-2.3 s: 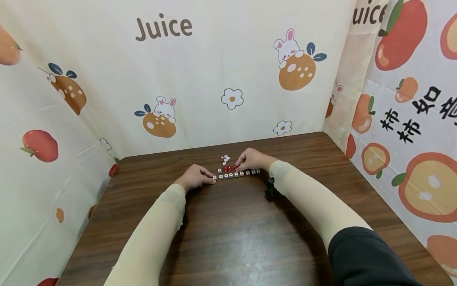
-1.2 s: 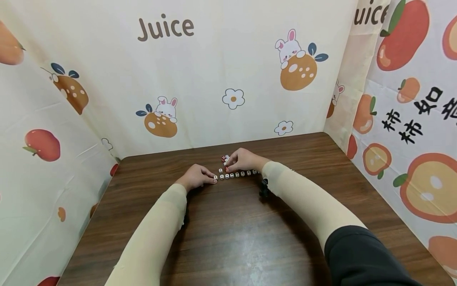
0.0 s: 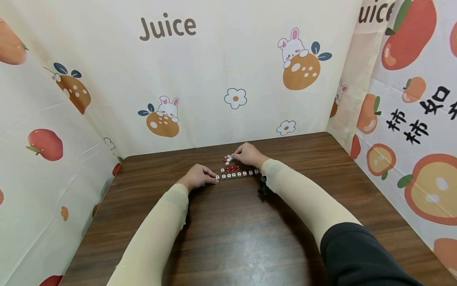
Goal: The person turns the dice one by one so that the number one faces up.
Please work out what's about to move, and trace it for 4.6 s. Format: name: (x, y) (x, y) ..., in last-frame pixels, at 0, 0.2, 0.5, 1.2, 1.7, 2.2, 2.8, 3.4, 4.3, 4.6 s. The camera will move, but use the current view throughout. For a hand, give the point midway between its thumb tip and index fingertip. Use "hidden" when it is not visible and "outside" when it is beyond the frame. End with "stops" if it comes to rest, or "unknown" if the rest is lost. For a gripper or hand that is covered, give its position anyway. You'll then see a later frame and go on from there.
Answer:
white die: (231, 158) (230, 158) (231, 159) (232, 159) (235, 158) (243, 162) (243, 166) stops
right hand: (232, 158) (231, 160) (232, 160) (232, 163) (234, 161) (242, 165) (244, 169) (243, 170) (239, 159) (233, 155)

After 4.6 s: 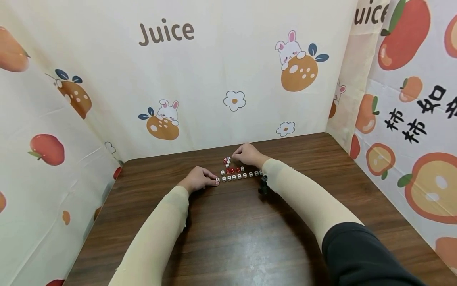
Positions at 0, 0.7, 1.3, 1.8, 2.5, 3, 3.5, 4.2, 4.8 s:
white die: (229, 158) (228, 158) (230, 159) (230, 160) (243, 157) (247, 161) (249, 164) stops
right hand: (232, 157) (228, 159) (229, 160) (231, 161) (243, 161) (248, 164) stops

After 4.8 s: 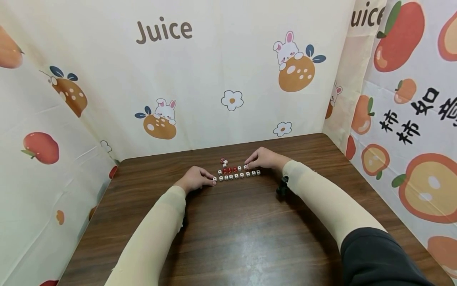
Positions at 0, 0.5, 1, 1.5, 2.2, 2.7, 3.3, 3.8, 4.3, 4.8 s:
white die: (226, 162) (226, 162) (226, 162) (226, 161) (227, 162) (228, 163) (234, 156) (248, 153) (252, 162) (252, 166)
right hand: (245, 167) (238, 160) (227, 160) (227, 161) (228, 163) (227, 165) (234, 159) (247, 157) (251, 165) (252, 168)

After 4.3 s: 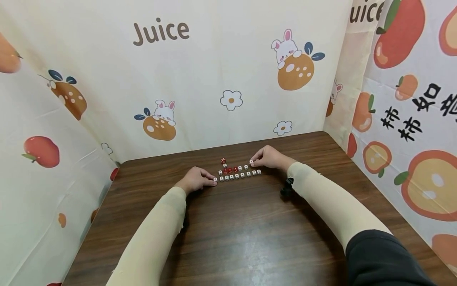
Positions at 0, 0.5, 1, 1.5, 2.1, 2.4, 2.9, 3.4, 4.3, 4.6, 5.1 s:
right hand: (251, 165) (252, 168) (253, 169) (250, 165) (236, 160) (228, 160) (222, 162) (226, 161) (228, 163) stops

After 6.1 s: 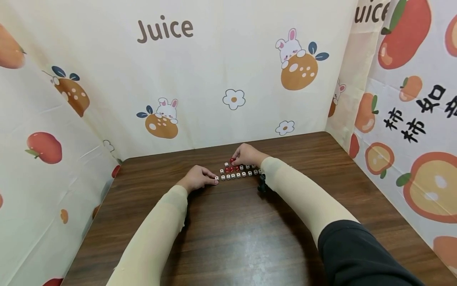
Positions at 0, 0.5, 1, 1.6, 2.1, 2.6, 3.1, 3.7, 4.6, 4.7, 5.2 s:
red die: (232, 160) (233, 160) (236, 156) (254, 156) (260, 163) stops
left hand: (217, 182) (217, 182) (216, 183) (216, 183) (217, 182) (217, 182) (215, 172) (222, 162) (223, 166) stops
right hand: (232, 164) (233, 164) (235, 159) (254, 160) (260, 166) stops

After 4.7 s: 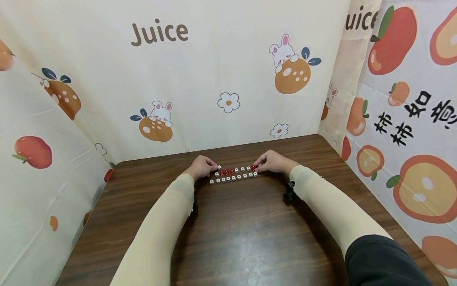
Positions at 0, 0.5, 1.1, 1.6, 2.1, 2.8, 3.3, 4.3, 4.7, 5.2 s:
white die: (219, 167) (219, 168) (217, 167) (220, 168) (219, 169) (216, 168) (215, 169) (213, 168) (208, 170) (209, 173)
left hand: (217, 169) (219, 169) (217, 170) (218, 167) (218, 170) (213, 169) (213, 167) (213, 171) (209, 173) (209, 177)

